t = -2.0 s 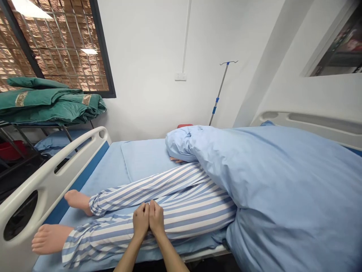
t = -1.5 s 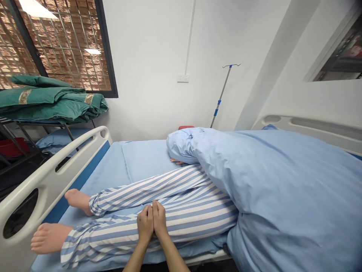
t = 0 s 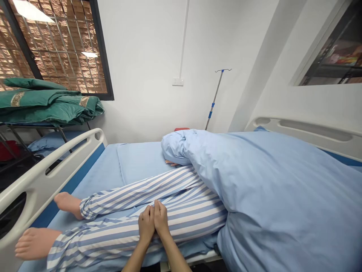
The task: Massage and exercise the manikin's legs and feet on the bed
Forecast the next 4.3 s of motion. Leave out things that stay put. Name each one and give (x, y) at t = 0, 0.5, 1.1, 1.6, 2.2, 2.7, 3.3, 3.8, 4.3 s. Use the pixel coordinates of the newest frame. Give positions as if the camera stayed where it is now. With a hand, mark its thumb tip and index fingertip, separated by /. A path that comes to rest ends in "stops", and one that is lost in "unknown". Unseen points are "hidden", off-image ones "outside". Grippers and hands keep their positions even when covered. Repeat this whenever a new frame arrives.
left hand: (153, 205)/(155, 213) (152, 212)/(154, 209) (153, 209)/(155, 215) (162, 201)/(163, 210) (159, 207)/(161, 213) (162, 207)/(163, 214) (170, 201)/(172, 210) (167, 203)/(170, 211) (172, 203)/(174, 210)
right hand: (156, 201)/(154, 209) (156, 201)/(154, 210) (158, 202)/(155, 211) (166, 198)/(163, 206) (162, 198)/(162, 208) (166, 201)/(164, 209) (174, 196)/(173, 204) (169, 196)/(168, 205) (176, 197)/(174, 206)

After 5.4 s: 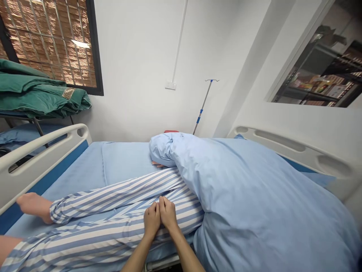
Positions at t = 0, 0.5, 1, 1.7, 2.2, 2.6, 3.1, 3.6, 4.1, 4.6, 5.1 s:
manikin leg in striped pajamas: (112, 236) (114, 235) (119, 232) (119, 232) (121, 232) (123, 229) (122, 232) (125, 232) (130, 230) (130, 230) (122, 232)
left hand: (157, 204)/(160, 210) (159, 206)/(161, 213) (170, 194)/(170, 204) (166, 200)/(168, 209) (169, 199)/(170, 207) (175, 197)/(176, 205) (173, 201)/(176, 208) (177, 200)/(179, 206) (183, 194)/(185, 202) (181, 198)/(184, 205) (173, 200)/(173, 208)
right hand: (161, 196)/(160, 206) (165, 199)/(163, 206) (174, 195)/(169, 201) (169, 193)/(170, 202) (174, 194)/(172, 202) (179, 192)/(177, 200) (177, 191)/(178, 200) (184, 192)/(182, 200) (188, 190)/(186, 198) (185, 187)/(185, 197) (187, 192)/(184, 198)

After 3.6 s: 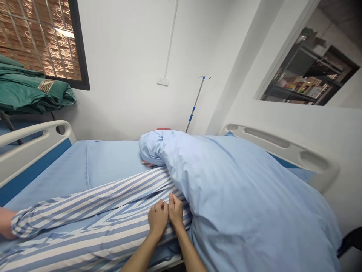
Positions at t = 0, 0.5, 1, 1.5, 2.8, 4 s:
manikin leg in striped pajamas: (102, 244) (107, 242) (108, 241) (100, 245) (64, 258) (71, 258)
left hand: (164, 203)/(166, 209) (171, 197)/(173, 206) (169, 201)/(171, 208) (160, 204)/(159, 212) (20, 247)/(26, 252) (32, 240)/(35, 248)
right hand: (171, 194)/(170, 202) (176, 192)/(174, 201) (173, 189)/(173, 199) (175, 194)/(173, 200) (21, 231)/(25, 245) (30, 232)/(24, 247)

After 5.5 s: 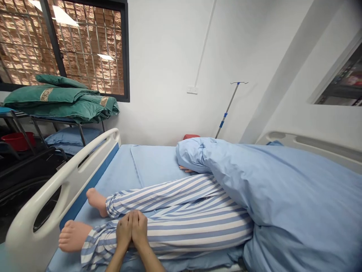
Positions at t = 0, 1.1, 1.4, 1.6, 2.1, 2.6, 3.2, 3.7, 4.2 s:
manikin leg in striped pajamas: (161, 236) (163, 233) (164, 231) (163, 230) (163, 231) (165, 231) (162, 229) (165, 231) (168, 231)
left hand: (132, 216)/(134, 215) (142, 215)/(140, 223) (147, 207)/(147, 215) (148, 209)/(148, 216) (146, 210)/(148, 219) (151, 207)/(151, 217) (154, 209)/(157, 215) unknown
right hand: (134, 210)/(131, 220) (149, 210)/(145, 219) (151, 208)/(146, 216) (151, 208)/(147, 216) (152, 203)/(149, 214) (154, 207)/(149, 215) (156, 206)/(153, 215) (161, 206)/(158, 216) (167, 206)/(163, 214)

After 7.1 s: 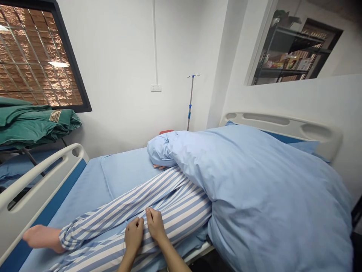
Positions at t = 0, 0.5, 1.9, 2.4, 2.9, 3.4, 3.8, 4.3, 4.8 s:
manikin leg in striped pajamas: (126, 248) (129, 244) (133, 240) (130, 245) (131, 244) (135, 240) (133, 238) (133, 236) (136, 239)
left hand: (143, 217)/(141, 229) (151, 210)/(154, 218) (158, 201)/(159, 211) (162, 209)/(165, 213) (163, 208)/(167, 218) (167, 196)/(170, 207) (170, 205)/(171, 204) (170, 203)/(173, 207) (171, 197)/(175, 204)
right hand: (148, 209)/(147, 220) (155, 202)/(155, 212) (164, 203)/(161, 212) (165, 204)/(165, 214) (168, 199)/(166, 208) (173, 197)/(170, 206) (174, 196)/(173, 205) (173, 192)/(172, 201) (176, 197)/(174, 205)

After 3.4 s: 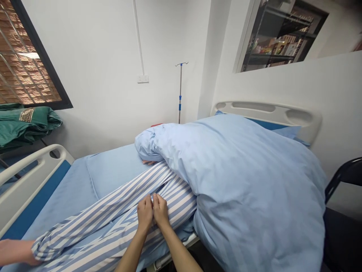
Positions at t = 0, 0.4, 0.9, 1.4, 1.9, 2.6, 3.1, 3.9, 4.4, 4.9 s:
manikin leg in striped pajamas: (110, 247) (111, 244) (110, 242) (113, 245) (116, 237) (121, 234) (133, 224) (106, 246) (110, 251) (116, 246)
left hand: (149, 195)/(153, 206) (154, 203)/(156, 202) (153, 201)/(157, 205) (154, 196)/(159, 201) (160, 197)/(164, 200) (161, 200)/(164, 201) unknown
right hand: (155, 195)/(152, 205) (156, 194)/(156, 203) (155, 191)/(154, 200) (158, 195)/(157, 203) (162, 193)/(161, 201) (165, 192)/(165, 199) (169, 189)/(169, 197) (176, 182)/(179, 190) (174, 187)/(178, 195) (174, 188)/(178, 195)

